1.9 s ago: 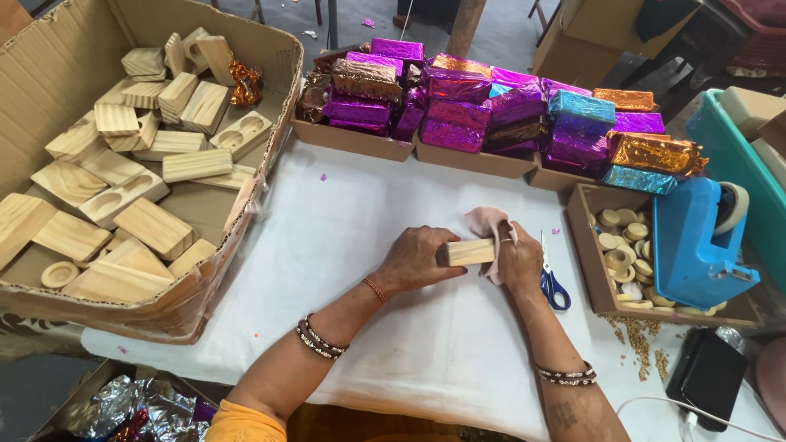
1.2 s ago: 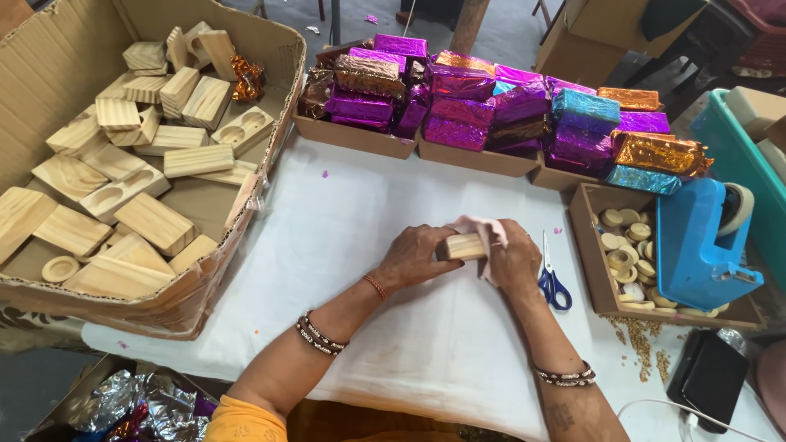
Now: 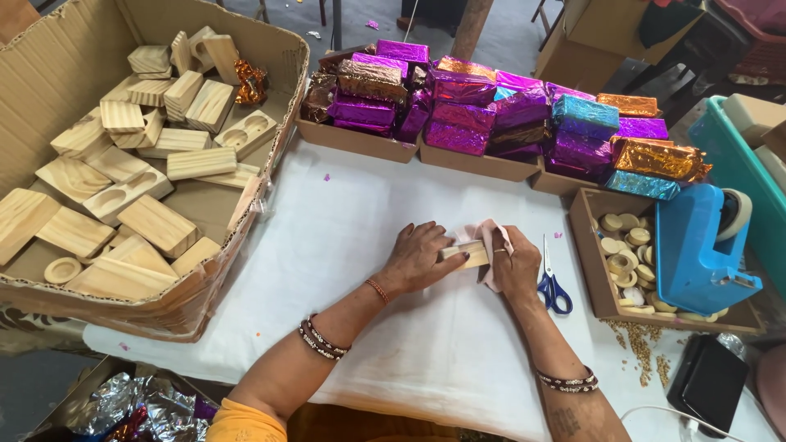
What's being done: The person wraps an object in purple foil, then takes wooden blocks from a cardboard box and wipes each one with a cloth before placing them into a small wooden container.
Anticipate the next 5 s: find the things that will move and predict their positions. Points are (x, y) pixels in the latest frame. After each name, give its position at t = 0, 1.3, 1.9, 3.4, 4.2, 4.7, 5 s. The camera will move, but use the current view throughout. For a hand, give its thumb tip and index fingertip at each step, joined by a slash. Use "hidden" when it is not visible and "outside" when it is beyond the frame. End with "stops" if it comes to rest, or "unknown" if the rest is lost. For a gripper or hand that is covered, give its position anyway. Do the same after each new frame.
pale pink cloth: (488, 243) (459, 239) (480, 239) (480, 239) (483, 246) (462, 243) (485, 240)
left hand: (461, 260)/(450, 235) (467, 262)/(450, 227) (465, 264)/(454, 218) (461, 268)/(456, 204) stops
right hand: (495, 228)/(490, 232) (458, 249)/(465, 226) (481, 238)/(483, 230) (477, 236)/(486, 229) (494, 226)/(484, 233) (457, 244)/(466, 231) (493, 225)/(489, 229)

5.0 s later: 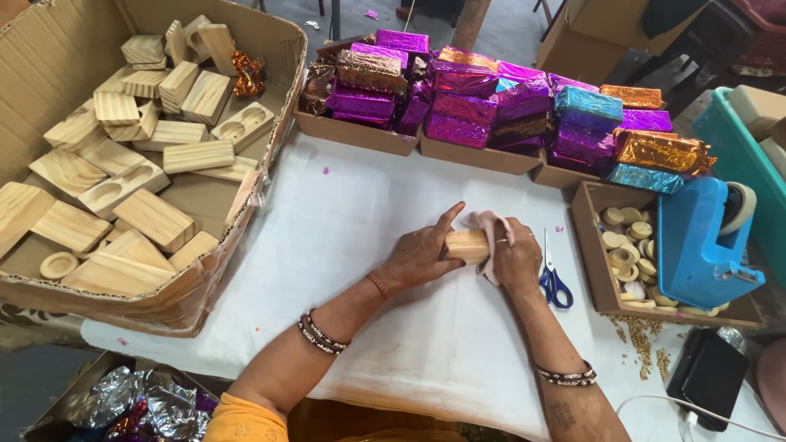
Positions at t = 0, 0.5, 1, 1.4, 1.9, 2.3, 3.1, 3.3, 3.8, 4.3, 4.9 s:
wooden box with swivel lid: (467, 246) (455, 252) (474, 245) (480, 254) (474, 242) (477, 252) (474, 256) (463, 239) (473, 255) stops
pale pink cloth: (489, 236) (468, 239) (507, 229) (514, 232) (508, 230) (508, 231) (504, 232) stops
left hand: (462, 267)/(460, 203) (463, 267)/(459, 203) (468, 250)/(454, 202) (466, 252)/(468, 221) (461, 233)/(464, 226) (473, 255)/(473, 241) (466, 251)/(471, 239) (457, 233)/(463, 222) (465, 250)/(472, 239) (462, 250)/(469, 236) (459, 244)/(466, 230)
right hand: (497, 220)/(493, 225) (467, 240)/(470, 229) (522, 217)/(505, 217) (521, 221)/(496, 215) (515, 218)/(491, 211) (517, 222)/(489, 219) (513, 223)/(487, 221) (504, 222)/(487, 216) (509, 220)/(479, 223) stops

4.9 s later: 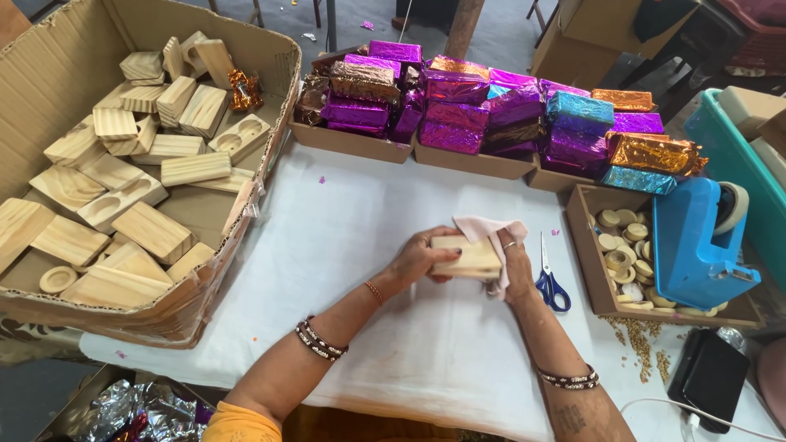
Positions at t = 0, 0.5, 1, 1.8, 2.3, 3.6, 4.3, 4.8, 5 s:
wooden box with swivel lid: (465, 257) (459, 246) (464, 255) (459, 249) (465, 266) (463, 263) (441, 231) (463, 252) (462, 255)
pale pink cloth: (495, 236) (489, 236) (492, 235) (488, 237) (491, 239) (486, 233) (472, 256) (493, 234) (488, 240)
left hand: (455, 249)/(461, 235) (450, 243)/(457, 231) (456, 253)/(461, 241) (453, 245)/(458, 235) (459, 262)/(464, 251) (462, 251)/(467, 250) (446, 229)/(432, 211) (458, 259)/(451, 224) (460, 248)/(459, 227)
right hand: (505, 226)/(478, 228) (496, 224)/(481, 222) (501, 225)/(479, 224) (495, 226)/(478, 227) (498, 231)/(475, 229) (498, 231)/(488, 239) (467, 241)/(466, 231) (497, 226)/(493, 219) (496, 229)/(483, 223)

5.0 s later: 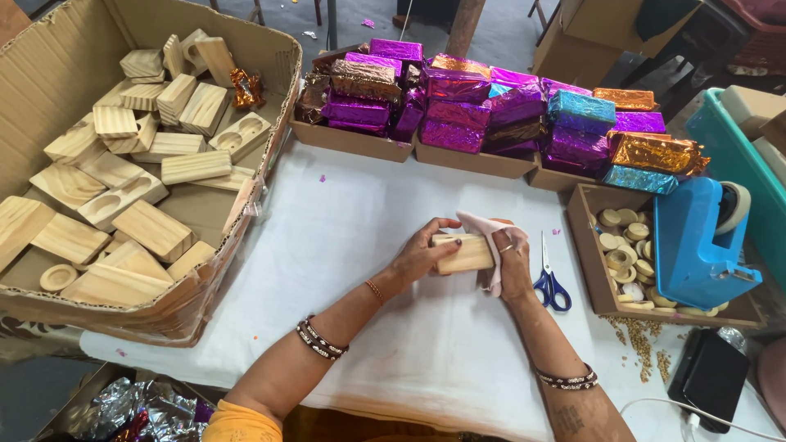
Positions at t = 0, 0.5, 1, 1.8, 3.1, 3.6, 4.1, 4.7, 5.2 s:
wooden box with swivel lid: (463, 254) (466, 267) (460, 232) (463, 259) (459, 243) (466, 261) (449, 227) (455, 241) (452, 238)
pale pink cloth: (490, 239) (492, 243) (495, 241) (486, 229) (491, 238) (495, 233) (493, 231) (487, 219) (498, 228)
left hand: (462, 247)/(461, 226) (454, 239)/(462, 233) (444, 225)/(449, 216) (466, 260)/(455, 228) (455, 239)/(453, 231) (464, 257)/(460, 248) (446, 225)/(441, 218) (445, 261)/(452, 218) (457, 257)/(458, 220)
right hand: (498, 228)/(484, 222) (507, 223)/(491, 234) (516, 219)/(488, 215) (489, 226)/(474, 219) (488, 228)/(475, 218) (502, 224)/(477, 230) (496, 223)/(492, 219) (490, 228)/(503, 204) (454, 254)/(465, 221)

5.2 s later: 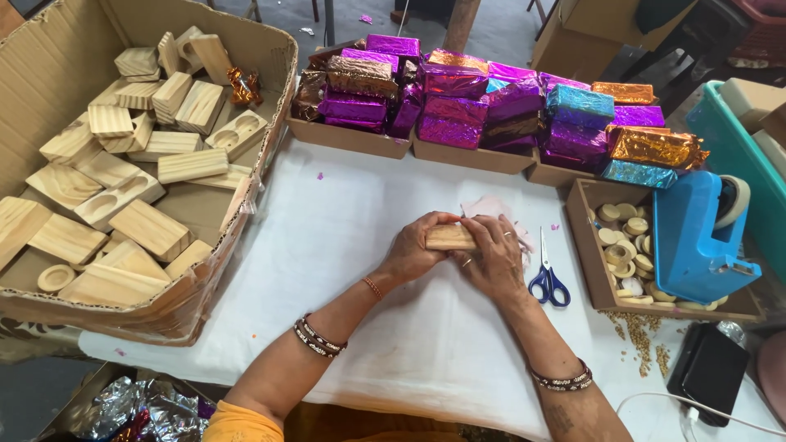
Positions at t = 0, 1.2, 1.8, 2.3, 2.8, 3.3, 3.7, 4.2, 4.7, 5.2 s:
wooden box with swivel lid: (451, 237) (446, 248) (449, 243) (453, 236) (435, 247) (447, 247) (439, 247) stops
left hand: (455, 256)/(456, 219) (438, 234)/(433, 224) (448, 261)/(441, 210) (444, 223)/(428, 199) (427, 203)/(455, 219) (438, 216)/(447, 216) (435, 230)/(428, 208) (435, 236)/(415, 204) (435, 238)/(415, 199) (433, 235)/(414, 196)
right hand: (452, 253)/(464, 219) (471, 237)/(467, 230) (452, 253)/(459, 232) (465, 243)/(469, 227) (464, 243)/(470, 220) (533, 219)/(543, 204) (574, 219)/(588, 212) (562, 223)/(578, 211) (668, 271)/(773, 272) (700, 274)/outside

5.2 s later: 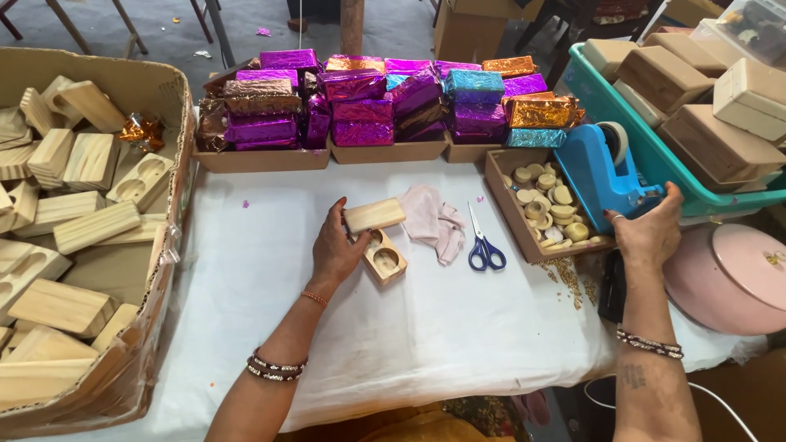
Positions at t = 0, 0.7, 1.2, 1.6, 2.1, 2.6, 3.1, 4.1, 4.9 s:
small round wooden cap: hidden hidden hidden hidden hidden hidden hidden (520, 183) (390, 211)
left hand: (369, 232)/(343, 199) (367, 235)/(345, 199) (369, 235)/(351, 202) (369, 234)/(353, 203) (373, 234)/(356, 203) (372, 234)/(358, 203) (371, 232)/(355, 202) (371, 233)/(355, 201) (380, 231)/(368, 201)
right hand: (607, 213)/(672, 186) (509, 182)/(526, 171) (518, 174)/(533, 166) (533, 174)/(543, 172) (524, 194)/(539, 197) (526, 195)/(528, 190) (515, 192)/(518, 172) (523, 187)/(525, 174) (395, 218)/(393, 201)

